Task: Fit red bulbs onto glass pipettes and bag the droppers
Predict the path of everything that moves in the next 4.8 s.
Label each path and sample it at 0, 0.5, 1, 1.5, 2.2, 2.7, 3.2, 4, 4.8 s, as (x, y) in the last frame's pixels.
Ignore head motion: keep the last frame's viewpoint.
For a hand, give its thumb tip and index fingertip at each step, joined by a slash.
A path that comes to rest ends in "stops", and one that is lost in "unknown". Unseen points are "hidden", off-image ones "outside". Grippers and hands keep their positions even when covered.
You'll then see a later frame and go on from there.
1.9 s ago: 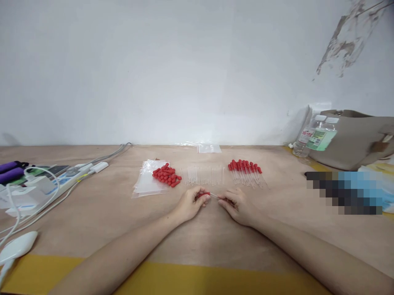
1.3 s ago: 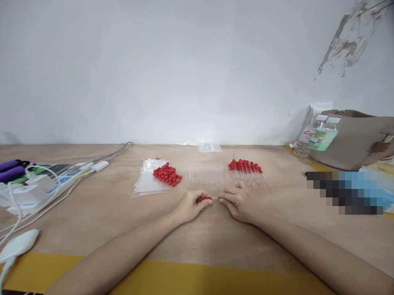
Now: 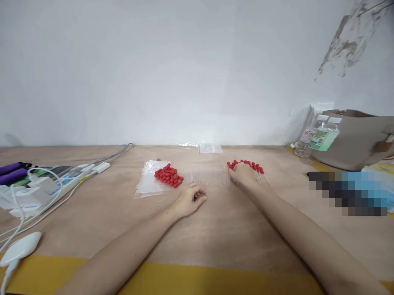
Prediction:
red rubber bulb: hidden hidden hidden hidden (205, 193) (204, 192) (206, 200) (206, 202) (230, 161)
glass pipette: hidden hidden hidden (233, 168) (219, 194) (219, 194) (220, 198) (220, 202) hidden
left hand: (206, 198)/(206, 196) (206, 198)/(207, 196) (183, 182)/(181, 179) (186, 180)/(184, 181) (208, 195)/(209, 196) (208, 195)/(210, 194) (211, 201)/(213, 203) (212, 205)/(212, 205) (205, 197)/(204, 197)
right hand: (231, 167)/(236, 174) (229, 174)/(232, 175) (226, 173)/(229, 176) (231, 168)/(230, 174) (228, 197)/(222, 195) (227, 197)/(223, 199) (226, 198)/(222, 200) (221, 200)/(223, 208) (235, 169)/(237, 176)

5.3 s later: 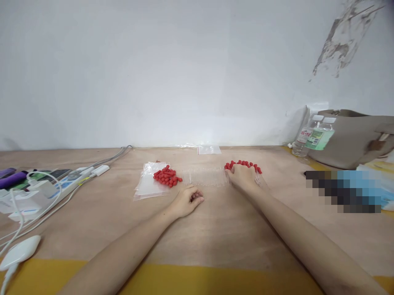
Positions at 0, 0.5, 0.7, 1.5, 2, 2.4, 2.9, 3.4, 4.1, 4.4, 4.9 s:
red rubber bulb: hidden hidden hidden (205, 191) (203, 190) (206, 190) (206, 198) (206, 202) (236, 157) (234, 164) hidden
glass pipette: hidden hidden hidden (231, 186) (220, 190) (218, 194) (219, 199) (219, 202) (242, 170) (240, 175) hidden
left hand: (203, 198)/(202, 198) (185, 180)/(187, 180) (181, 179)/(181, 182) (199, 194)/(204, 195) (206, 192)/(204, 187) (209, 192)/(211, 193) (213, 200)/(213, 203) (213, 205)/(214, 205) (204, 199)/(203, 197) (204, 199)/(203, 197) (190, 184)/(188, 182)
right hand: (227, 170)/(233, 175) (227, 175)/(227, 176) (227, 173)/(229, 177) (234, 190)/(228, 187) (226, 195)/(222, 196) (222, 198)/(221, 200) (224, 197)/(220, 200) (220, 201)/(222, 208) (240, 169)/(241, 174) (238, 168)/(242, 173) (224, 176)/(227, 178)

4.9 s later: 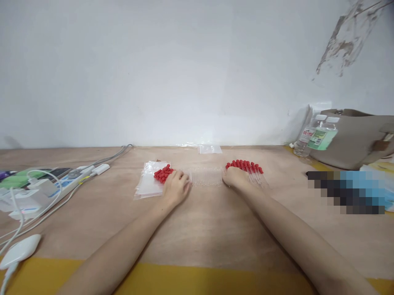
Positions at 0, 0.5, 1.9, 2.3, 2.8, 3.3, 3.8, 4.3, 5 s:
red rubber bulb: hidden hidden (202, 190) (205, 194) (205, 198) (204, 194) (203, 196) (204, 201) (232, 162)
glass pipette: hidden (228, 178) (219, 192) (219, 195) (218, 198) (218, 195) (217, 196) (217, 201) (238, 173)
left hand: (190, 183)/(188, 182) (181, 176)/(180, 176) (206, 192)/(208, 191) (210, 196)/(209, 196) (211, 200)/(211, 200) (209, 196)/(208, 196) (210, 199)/(210, 198) (210, 203)/(211, 201) (203, 197)/(203, 194)
right hand: (225, 175)/(228, 177) (230, 181)/(232, 184) (225, 195)/(220, 195) (222, 199)/(217, 199) (222, 198)/(219, 202) (219, 194)/(220, 207) (222, 197)/(221, 202) (217, 200)/(219, 206) (237, 170)/(239, 178)

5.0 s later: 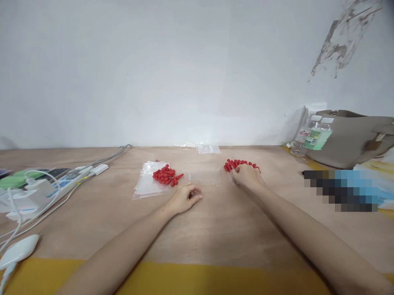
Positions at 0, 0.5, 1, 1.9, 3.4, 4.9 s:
red rubber bulb: (180, 176) (180, 176) (180, 176) (205, 192) (206, 201) hidden
glass pipette: hidden hidden hidden (220, 192) (218, 201) hidden
left hand: (202, 196)/(201, 193) (199, 194)/(199, 192) (181, 176)/(181, 176) (208, 195)/(211, 193) (211, 202)/(212, 202) (180, 180)/(175, 179)
right hand: (235, 170)/(237, 177) (224, 171)/(230, 176) (221, 174)/(222, 173) (225, 195)/(220, 194) (219, 200)/(220, 207) (221, 173)/(223, 176)

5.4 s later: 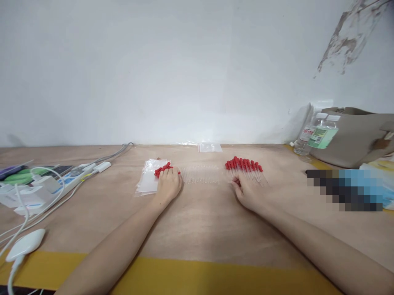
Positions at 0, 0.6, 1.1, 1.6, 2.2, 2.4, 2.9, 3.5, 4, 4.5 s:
red rubber bulb: hidden (204, 189) (204, 195) (206, 198) (222, 164) (224, 163) hidden hidden hidden hidden
glass pipette: (233, 182) (217, 191) (217, 195) (218, 198) (229, 174) hidden hidden hidden hidden hidden
red rubber bulb: hidden hidden hidden hidden hidden hidden hidden (187, 178) (202, 189) (203, 194)
glass pipette: hidden hidden hidden hidden hidden hidden hidden (219, 167) (215, 191) (216, 195)
left hand: (179, 175)/(178, 175) (206, 192)/(208, 191) (208, 196)/(209, 197) (210, 201)/(210, 201) (183, 180)/(178, 176) (178, 179)/(174, 175) (176, 177)/(174, 176) (186, 180)/(186, 178) (205, 192)/(208, 190) (207, 195)/(209, 196)
right hand: (233, 182)/(232, 182) (223, 194)/(217, 192) (221, 195)/(218, 197) (218, 197)/(220, 204) (227, 172)/(230, 180) (225, 166)/(229, 171) (219, 173)/(221, 173) (220, 172)/(220, 174) (221, 195)/(217, 194) (220, 197)/(217, 199)

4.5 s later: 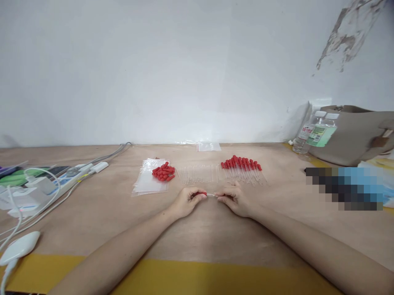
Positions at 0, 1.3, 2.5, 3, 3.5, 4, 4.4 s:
red rubber bulb: (201, 194) (225, 158) hidden hidden hidden hidden hidden
glass pipette: (215, 195) (231, 170) hidden hidden hidden hidden hidden
red rubber bulb: hidden hidden hidden (202, 187) (203, 190) (203, 199) (204, 199)
glass pipette: hidden hidden hidden (217, 190) (216, 193) (216, 197) (215, 198)
left hand: (206, 195)/(208, 196) (204, 197)/(204, 192) (174, 174)/(175, 176) (205, 190)/(207, 187) (207, 192)/(207, 194) (209, 200)/(209, 201) (210, 201)/(209, 202)
right hand: (219, 197)/(216, 198) (229, 168)/(232, 176) (221, 168)/(223, 171) (225, 194)/(222, 192) (220, 197)/(220, 200) (221, 197)/(217, 199) (216, 198)/(219, 204)

